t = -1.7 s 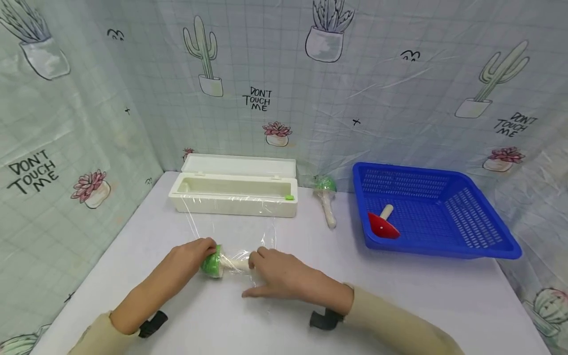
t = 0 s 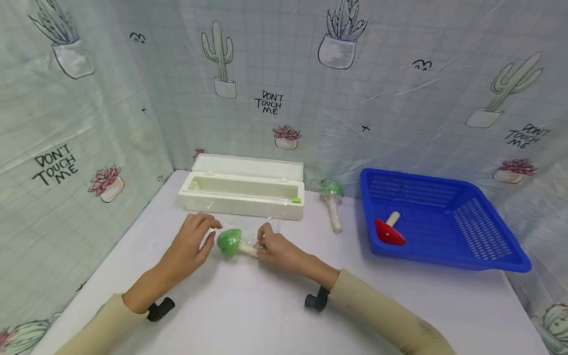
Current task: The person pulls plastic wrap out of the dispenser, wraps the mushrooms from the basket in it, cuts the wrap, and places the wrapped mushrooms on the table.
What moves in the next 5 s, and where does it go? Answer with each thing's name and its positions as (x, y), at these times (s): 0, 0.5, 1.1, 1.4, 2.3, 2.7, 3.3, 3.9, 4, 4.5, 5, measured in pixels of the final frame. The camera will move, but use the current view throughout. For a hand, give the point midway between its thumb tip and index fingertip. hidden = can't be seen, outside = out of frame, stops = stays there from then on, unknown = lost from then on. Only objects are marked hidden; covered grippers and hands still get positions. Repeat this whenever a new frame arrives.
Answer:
green-capped toy mushroom: (240, 247) (242, 246) (244, 246) (246, 247) (244, 241) (237, 207) (236, 184) (234, 161) (236, 161) (235, 164) (238, 159)
sheet of clear plastic wrap: (246, 235) (245, 234) (247, 234) (248, 234) (248, 231) (245, 208) (246, 189) (243, 164) stops
left hand: (218, 231) (216, 236) (220, 237) (232, 248) (231, 241) (221, 205) (217, 187) (216, 160) (219, 163) (219, 166) (221, 152)
right hand: (257, 247) (254, 246) (255, 248) (256, 242) (260, 242) (263, 205) (266, 182) (265, 159) stops

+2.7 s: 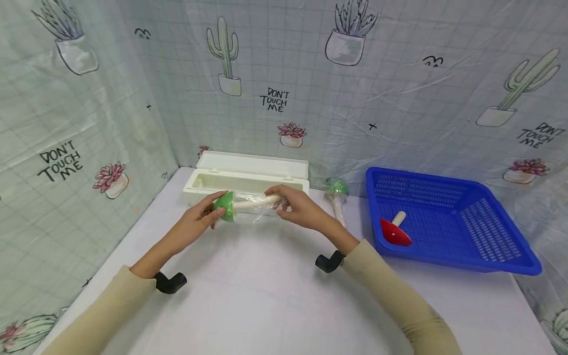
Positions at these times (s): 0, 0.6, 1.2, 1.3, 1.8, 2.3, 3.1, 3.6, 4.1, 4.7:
green-capped toy mushroom: (241, 205) (242, 183) (240, 159) (241, 160) (240, 162) (243, 158) (245, 151) (244, 182) (239, 236) (248, 243)
sheet of clear plastic wrap: (249, 206) (255, 189) (250, 165) (251, 165) (252, 165) (252, 163) (251, 159) (255, 188) (249, 231) (254, 235)
left hand: (225, 203) (222, 185) (221, 158) (223, 160) (223, 164) (225, 150) (233, 149) (227, 182) (227, 235) (237, 240)
right hand: (267, 204) (270, 180) (269, 157) (271, 158) (269, 158) (269, 156) (272, 148) (272, 182) (275, 229) (273, 251)

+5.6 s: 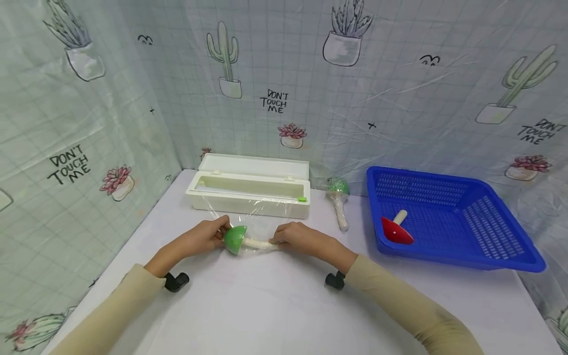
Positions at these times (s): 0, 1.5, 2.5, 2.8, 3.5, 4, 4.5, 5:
sheet of clear plastic wrap: (252, 232) (251, 223) (251, 223) (251, 223) (251, 223) (251, 223) (257, 221) (252, 219)
small green slide cutter: (302, 199) (299, 199) (242, 198) (204, 193) (191, 192) (194, 189) stops
left hand: (225, 239) (200, 188) (200, 189) (199, 190) (198, 192) (198, 191) (204, 198) (213, 203)
right hand: (273, 246) (290, 200) (236, 198) (201, 196) (189, 194) (226, 197) (264, 202) (252, 218)

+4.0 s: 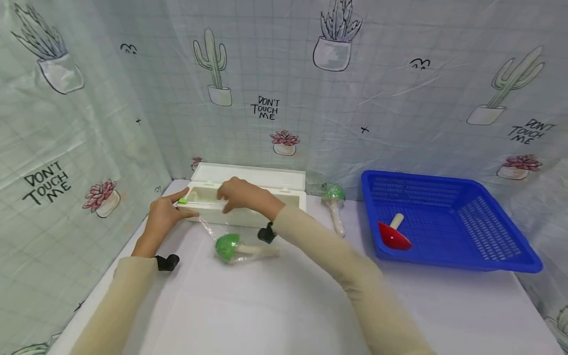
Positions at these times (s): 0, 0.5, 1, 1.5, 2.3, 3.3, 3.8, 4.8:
green-capped toy mushroom: (240, 248) (240, 248) (240, 248) (233, 247) (246, 243) (241, 239) (244, 238) (253, 237)
sheet of clear plastic wrap: (242, 242) (248, 240) (241, 240) (228, 242) (250, 241) (243, 236) (246, 235) (257, 235)
left hand: (189, 202) (195, 208) (204, 214) (207, 233) (225, 236) (223, 230) (239, 236) (242, 230)
right hand: (218, 207) (257, 211) (245, 228) (233, 239) (248, 222) (242, 234) (251, 233) (262, 231)

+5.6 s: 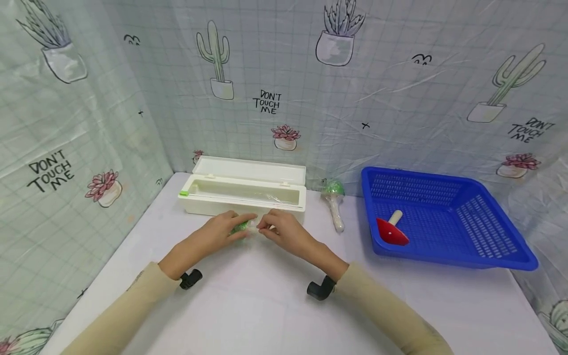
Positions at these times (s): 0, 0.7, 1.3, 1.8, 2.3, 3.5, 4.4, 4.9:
green-capped toy mushroom: (248, 229) (246, 235) (252, 233) (258, 233) (262, 237) (263, 232) (268, 231) (278, 232)
sheet of clear plastic wrap: (251, 229) (248, 236) (253, 234) (259, 233) (263, 237) (265, 233) (271, 232) (281, 233)
left hand: (251, 227) (242, 228) (239, 229) (252, 230) (259, 228) (257, 229) (252, 228) (264, 228)
right hand: (258, 232) (254, 237) (255, 235) (260, 226) (264, 234) (275, 236) (285, 237) (295, 240)

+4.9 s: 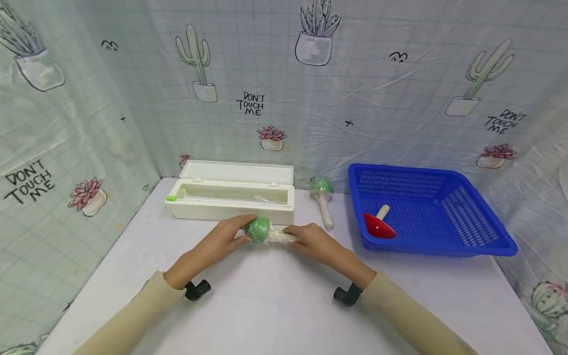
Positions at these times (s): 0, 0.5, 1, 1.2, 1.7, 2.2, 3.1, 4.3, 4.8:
green-capped toy mushroom: (267, 233) (292, 227) (309, 215) (315, 211) (315, 209) (315, 205) (313, 211) stops
sheet of clear plastic wrap: (270, 234) (295, 228) (309, 218) (316, 214) (315, 211) (315, 208) (313, 213) stops
left hand: (253, 229) (279, 218) (305, 207) (310, 201) (311, 198) (308, 192) (306, 193) (312, 201) (312, 200)
right hand: (284, 240) (305, 239) (313, 237) (319, 234) stops

